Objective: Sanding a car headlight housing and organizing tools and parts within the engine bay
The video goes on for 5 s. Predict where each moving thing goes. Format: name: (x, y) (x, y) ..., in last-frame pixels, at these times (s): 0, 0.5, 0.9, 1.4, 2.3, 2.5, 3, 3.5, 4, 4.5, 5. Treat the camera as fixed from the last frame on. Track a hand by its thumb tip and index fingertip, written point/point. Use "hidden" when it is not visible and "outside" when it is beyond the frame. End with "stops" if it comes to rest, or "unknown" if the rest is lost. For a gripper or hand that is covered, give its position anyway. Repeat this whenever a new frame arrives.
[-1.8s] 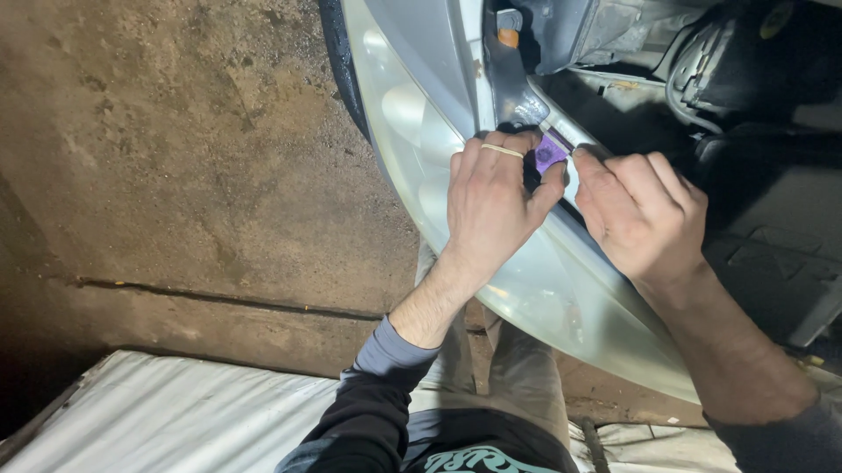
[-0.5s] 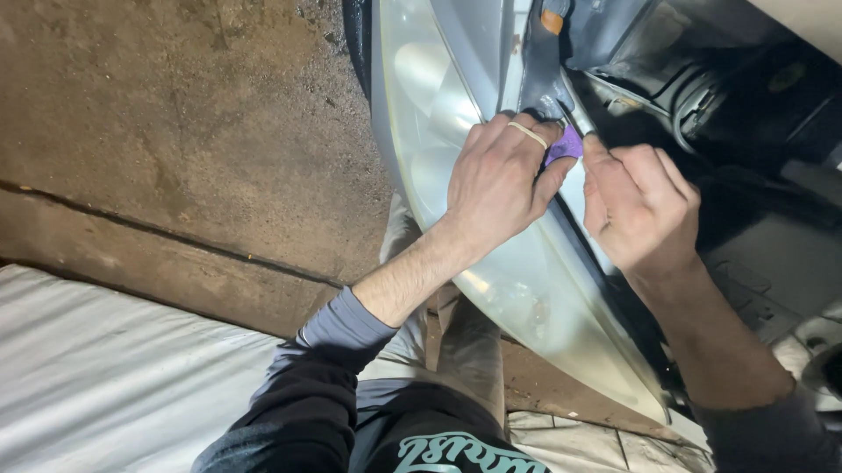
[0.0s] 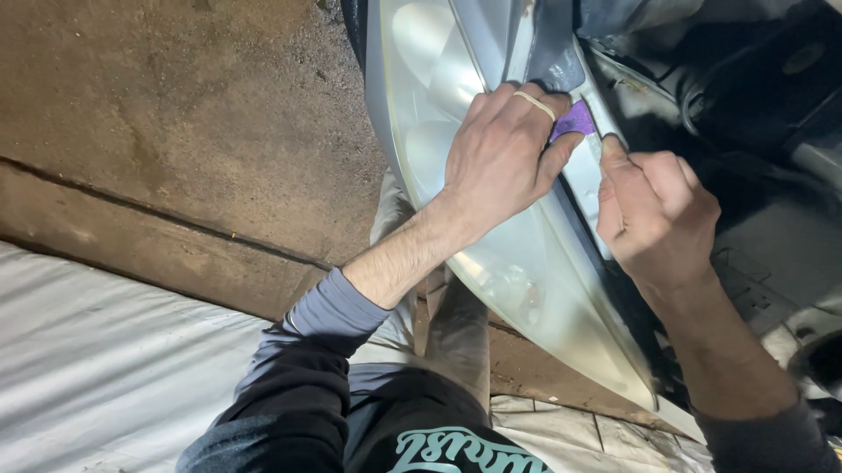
steel utility blade: (592, 116) (584, 103) (579, 87) (586, 97) (593, 151) (606, 168) (594, 129) (597, 133) (599, 129) (598, 132) (585, 114)
right hand: (612, 151)/(608, 138) (605, 139)/(595, 119) (608, 127)/(594, 111) (613, 136)/(598, 126) (622, 195)/(609, 179) (627, 211)/(624, 198) (611, 172)/(614, 150) (610, 170)/(612, 149) (610, 170)/(615, 150) (611, 169)/(614, 148) (602, 151)/(600, 137)

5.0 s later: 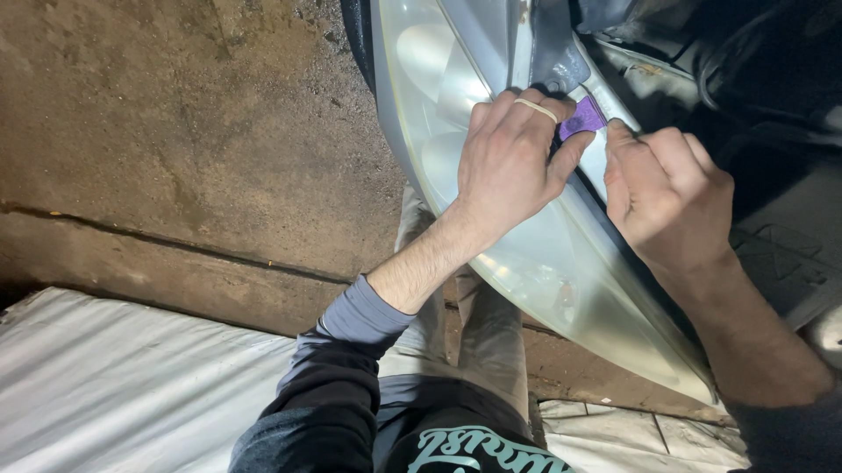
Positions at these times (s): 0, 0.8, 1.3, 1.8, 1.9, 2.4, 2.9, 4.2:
purple plastic mounting tab: (581, 118) (584, 122) (582, 126) (555, 210) (507, 269) outside outside hidden
steel utility blade: (596, 106) (606, 128) (628, 167) (574, 160) (535, 220) outside hidden outside
beige rubber band: (537, 108) (535, 110) (533, 111) (507, 179) (459, 236) outside outside hidden
left hand: (590, 137)/(565, 115) (587, 139)/(563, 117) (587, 144)/(565, 115) (566, 219)/(556, 195) (513, 269)/(505, 246) (42, 61)/outside outside unknown
right hand: (618, 141)/(614, 127) (630, 158)/(627, 151) (647, 204)/(647, 191) (592, 194)/(585, 187) (547, 240)/(540, 230) outside unknown

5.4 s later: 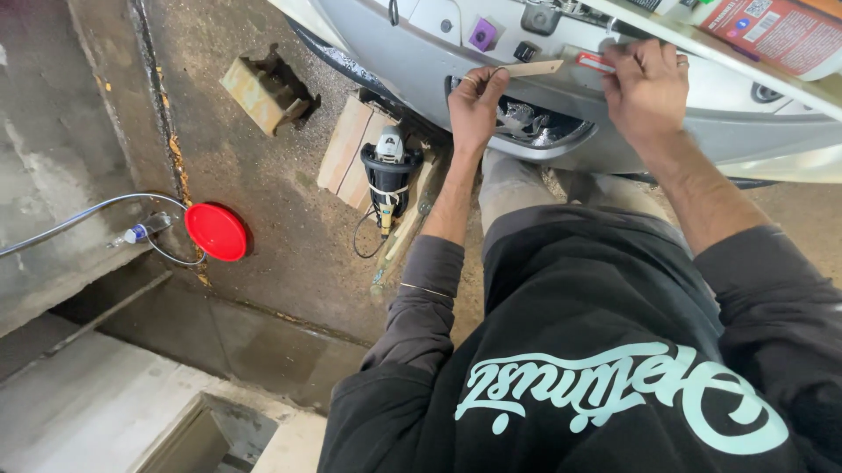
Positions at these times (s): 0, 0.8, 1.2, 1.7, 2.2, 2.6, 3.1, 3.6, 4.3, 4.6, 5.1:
steel utility blade: (530, 68) (534, 69) (532, 67) (536, 71) (553, 70) hidden hidden hidden hidden hidden hidden
blade case with red label: (592, 60) (592, 78) (592, 73) (589, 78) (586, 82) (607, 81) (602, 73) (596, 80) stops
small dark case cap: (526, 51) (526, 51) (526, 51) (526, 51) (526, 51) (526, 51) (546, 55) (555, 72) stops
beige rubber band: (470, 80) (465, 76) (460, 75) (465, 76) (501, 84) (462, 37) (522, 38) (545, 49) stops
left hand: (503, 72)/(505, 81) (504, 70)/(504, 73) (498, 68)/(499, 72) (505, 71)/(504, 73) (532, 81)/(524, 68) (496, 42)/(482, 18) (543, 68)/(546, 40) (550, 84)/(558, 60) (555, 85)/(559, 61) stops
right hand: (608, 77)/(609, 45) (596, 87)/(602, 66) (595, 84)/(604, 59) (594, 90)/(600, 65) (593, 94)/(601, 71) (611, 93)/(618, 71) (609, 89)/(618, 63) (606, 91)/(611, 68) stops

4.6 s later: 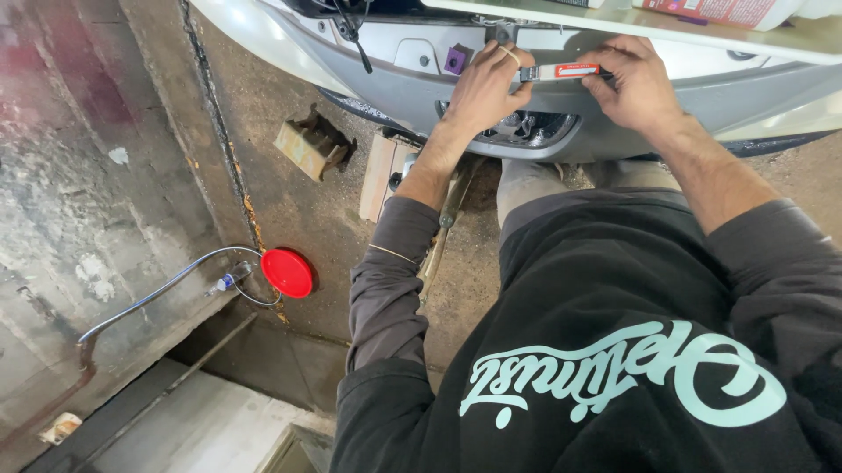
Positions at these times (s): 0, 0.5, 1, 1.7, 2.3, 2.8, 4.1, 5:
blade case with red label: (574, 70) (575, 73) (578, 72) (580, 95) (582, 121) (581, 143) hidden outside
small dark case cap: (528, 74) (529, 77) (539, 81) (525, 92) (518, 124) (529, 144) hidden hidden
beige rubber band: (510, 55) (510, 60) (518, 62) (487, 78) (473, 106) (489, 125) (556, 108) (531, 109)
left hand: (528, 84)/(528, 63) (532, 88)/(530, 67) (541, 90)/(539, 70) (525, 103)/(528, 78) (521, 136)/(521, 105) (532, 158)/(533, 129) (531, 92)/(575, 73) (533, 118)/(530, 108)
right hand: (586, 79)/(581, 56) (584, 80)/(580, 58) (583, 77)/(579, 60) (592, 106)/(582, 82) (582, 136)/(572, 105) (584, 159)/(577, 131) unknown

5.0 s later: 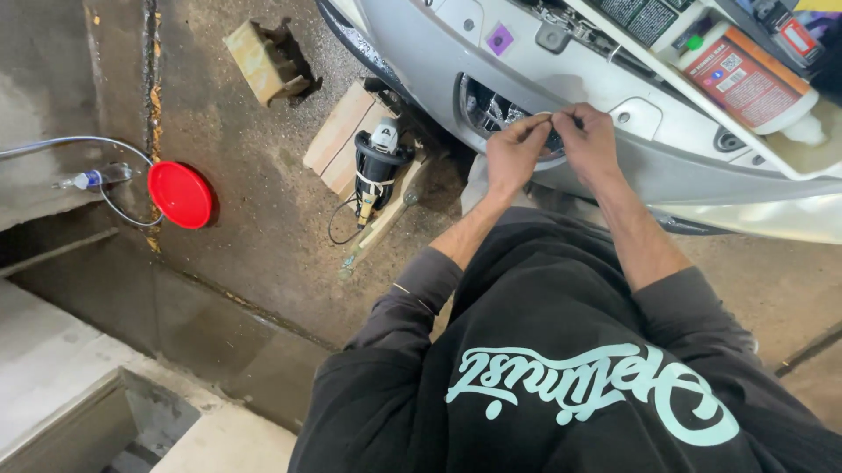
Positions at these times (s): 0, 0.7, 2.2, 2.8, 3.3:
beige rubber band: (549, 117) (615, 122) outside outside (745, 91)
left hand: (552, 125)/(552, 114) (614, 116)/(614, 110) outside outside outside
right hand: (563, 109)/(557, 117) (613, 126)/(613, 130) outside outside (734, 68)/(740, 56)

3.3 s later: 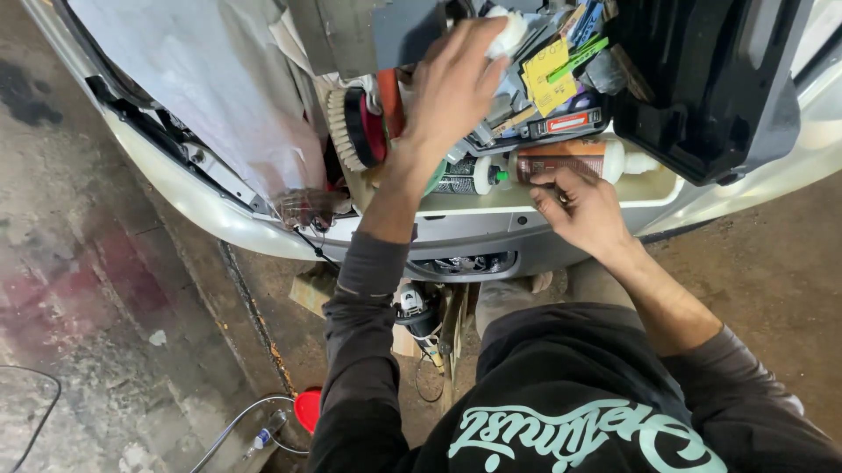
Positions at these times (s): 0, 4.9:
left hand: (494, 55)/(492, 19) (499, 10)/(530, 1)
right hand: (537, 191)/(537, 179) (537, 194)/(542, 196)

